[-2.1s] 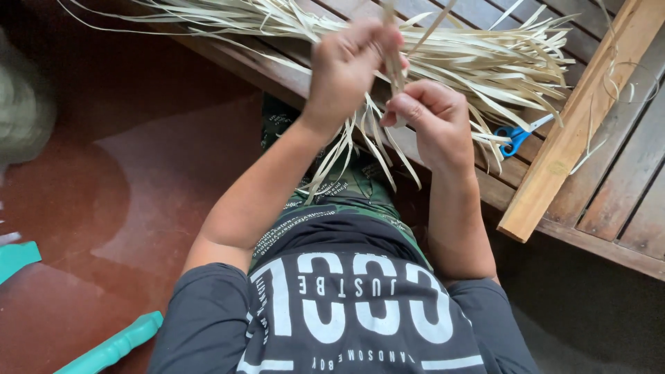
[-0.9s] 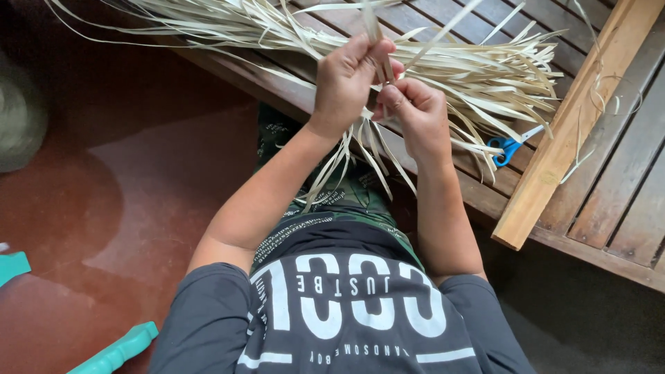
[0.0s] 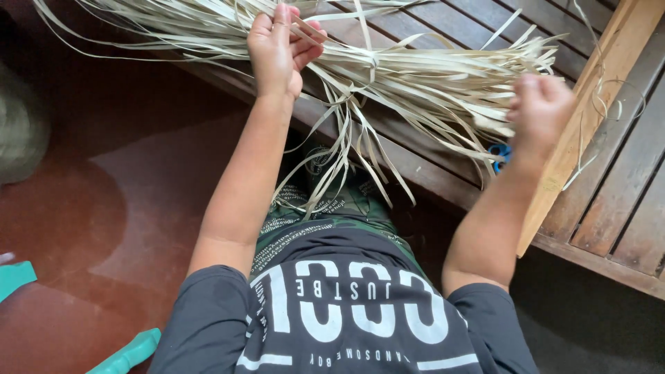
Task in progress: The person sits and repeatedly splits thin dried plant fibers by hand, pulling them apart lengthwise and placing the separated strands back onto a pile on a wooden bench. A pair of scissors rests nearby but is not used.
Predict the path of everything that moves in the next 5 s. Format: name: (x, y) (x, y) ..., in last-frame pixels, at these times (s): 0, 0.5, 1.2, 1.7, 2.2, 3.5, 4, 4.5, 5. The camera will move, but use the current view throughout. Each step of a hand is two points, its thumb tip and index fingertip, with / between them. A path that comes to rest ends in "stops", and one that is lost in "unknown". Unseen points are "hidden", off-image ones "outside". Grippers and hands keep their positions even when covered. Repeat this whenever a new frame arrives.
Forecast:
pale dried leaf strip: (312, 37) (405, 73) (415, 175) hidden hidden hidden hidden hidden hidden
left hand: (284, 6)/(300, 16) (411, 87)/(409, 91) (393, 182)/(393, 180) (276, 120)/(303, 122) (248, 84)/(276, 78) (441, 108)/(471, 95) (401, 108)/(427, 112) (420, 112)/(412, 122) (419, 149)/(416, 153)
right hand: (525, 78)/(513, 84) (420, 82)/(425, 65) (567, 79)/(578, 76) (435, 97)/(437, 95) (352, 172)/(362, 160) (477, 88)/(474, 80) (571, 105)/(574, 95) (574, 126)/(570, 128) (417, 227)/(417, 227)

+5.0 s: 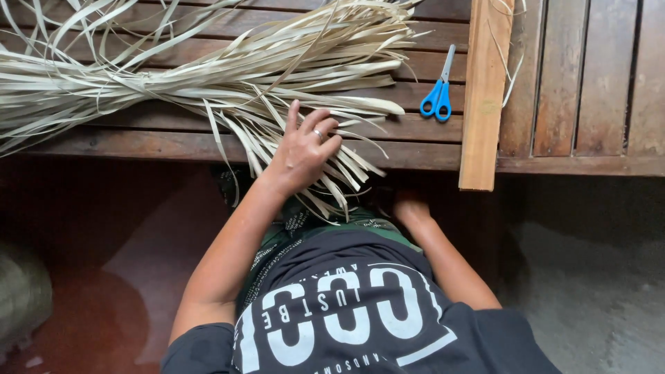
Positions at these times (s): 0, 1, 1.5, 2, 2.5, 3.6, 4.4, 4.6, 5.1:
pale dried leaf strip: hidden hidden hidden hidden (359, 156) (333, 165) (328, 178) (326, 178) (317, 181)
left hand: (336, 141)/(336, 146) (325, 191)/(330, 197) (297, 202)/(307, 199) (302, 190)/(316, 187) (328, 120)/(348, 109) (331, 167)/(332, 171) (325, 180)/(324, 188) (321, 178)/(322, 182) (315, 179)/(308, 188)
right hand: (397, 202)/(399, 202) (353, 93)/(351, 93) (387, 104)/(391, 103) (386, 125)/(385, 111) (359, 145)/(363, 144) (343, 164)/(340, 161) (329, 176)/(330, 176) (329, 179)/(330, 178) (323, 181)/(324, 182)

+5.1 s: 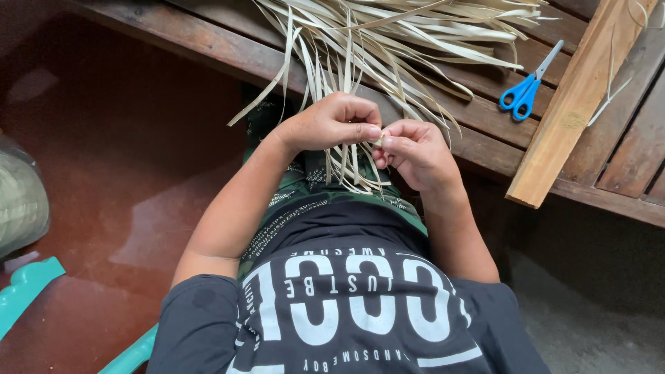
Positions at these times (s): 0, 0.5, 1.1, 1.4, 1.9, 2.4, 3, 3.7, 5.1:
pale dried leaf strip: (379, 138) (379, 139) (383, 135) (384, 134) (379, 135) (378, 137) (379, 137) (355, 140) (377, 133)
left hand: (383, 135)/(371, 143) (382, 136)/(372, 143) (384, 128)/(376, 134) (386, 129)/(376, 135) (382, 131)/(374, 136) (379, 135)/(369, 140) (383, 136)/(375, 137) (352, 149)/(351, 148) (373, 141)/(380, 120)
right hand: (382, 141)/(381, 142) (379, 143)/(380, 142) (386, 139)/(388, 137) (385, 138)/(387, 137) (378, 134)/(380, 131) (379, 136)/(380, 132) (380, 138)/(382, 138) (353, 145)/(355, 144) (382, 130)/(393, 120)

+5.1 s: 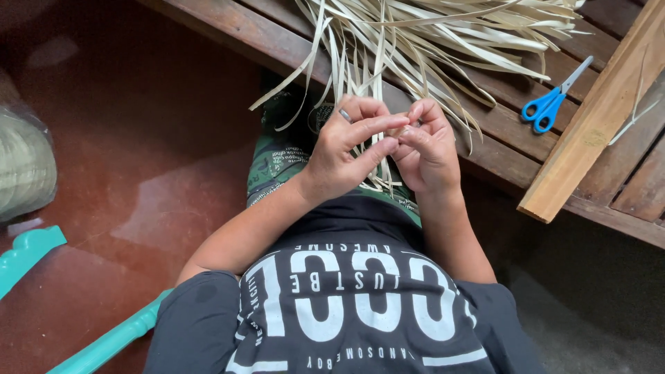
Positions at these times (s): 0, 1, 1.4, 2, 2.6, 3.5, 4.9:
pale dried leaf strip: (397, 131) (402, 132) (402, 132) (402, 133) (396, 138) (375, 138) (395, 139)
left hand: (394, 138)/(404, 117) (404, 133)/(391, 134) (404, 131)/(389, 134) (401, 133)/(387, 136) (399, 141)/(383, 141) (381, 150)/(367, 151) (389, 141)/(385, 146)
right hand: (401, 130)/(413, 121) (406, 136)/(409, 131) (405, 132)/(409, 130) (402, 133)/(406, 133) (395, 144)/(401, 141) (375, 140)/(377, 139) (405, 132)/(407, 136)

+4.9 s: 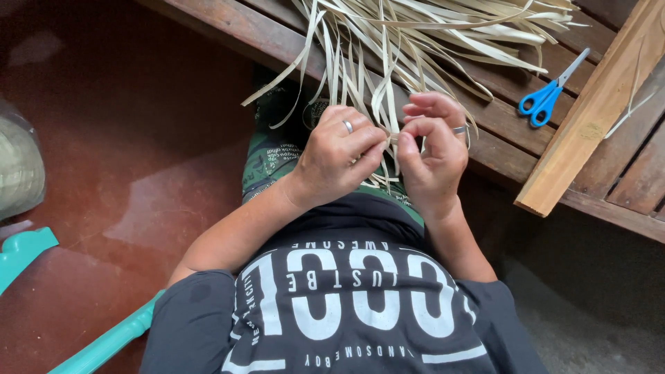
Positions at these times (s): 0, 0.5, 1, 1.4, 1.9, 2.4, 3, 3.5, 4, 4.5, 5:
pale dried leaf strip: (393, 137) (395, 137) (382, 131) (395, 115) (405, 124) (396, 131) (397, 114) (377, 82) (373, 81) (370, 71) (347, 49)
left hand: (387, 140)/(383, 145) (388, 138)/(393, 138) (372, 113)/(381, 116) (390, 124)/(391, 114) (400, 129)/(401, 124) (393, 133)/(398, 129) (394, 111)/(397, 99) (386, 79)/(391, 87) (389, 80)/(391, 73) (377, 61)/(385, 70) (350, 46)/(365, 50)
right hand: (403, 130)/(405, 135) (400, 142)/(415, 128) (386, 137)/(388, 137) (388, 130)/(404, 107) (421, 122)/(413, 133) (401, 132)/(393, 137) (397, 120)/(395, 130) (380, 106)/(381, 120) (388, 95)/(384, 99) (376, 100)/(374, 105) (374, 99)/(363, 99)

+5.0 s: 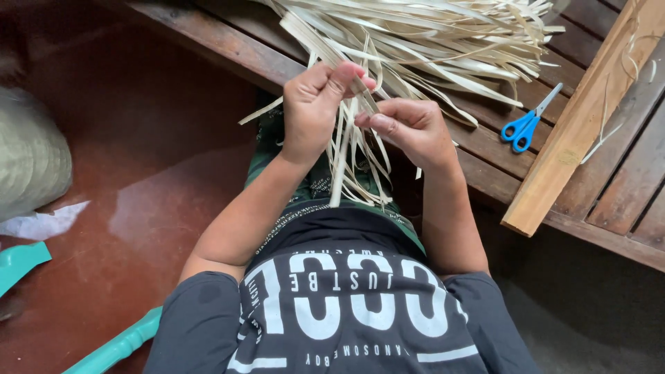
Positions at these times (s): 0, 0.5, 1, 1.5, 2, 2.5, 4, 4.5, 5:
pale dried leaf strip: (348, 75) (332, 63) (331, 67) (311, 53) (308, 55) (291, 61) (280, 47) (262, 52) (218, 20)
left hand: (351, 72)/(364, 76) (354, 74)/(365, 68) (348, 65)/(360, 66) (313, 44)/(327, 47) (320, 48)/(331, 47) (309, 57)/(318, 52) (289, 37)/(300, 31) (274, 43)/(284, 40) (198, 6)/(211, 6)
right hand: (371, 119)/(361, 119) (362, 109)/(356, 103) (364, 99)/(361, 98) (373, 83)/(369, 89) (359, 70)/(362, 76) (402, 46)/(403, 57) (398, 56)/(405, 57) (356, 22)/(364, 30) (424, 21)/(422, 29)

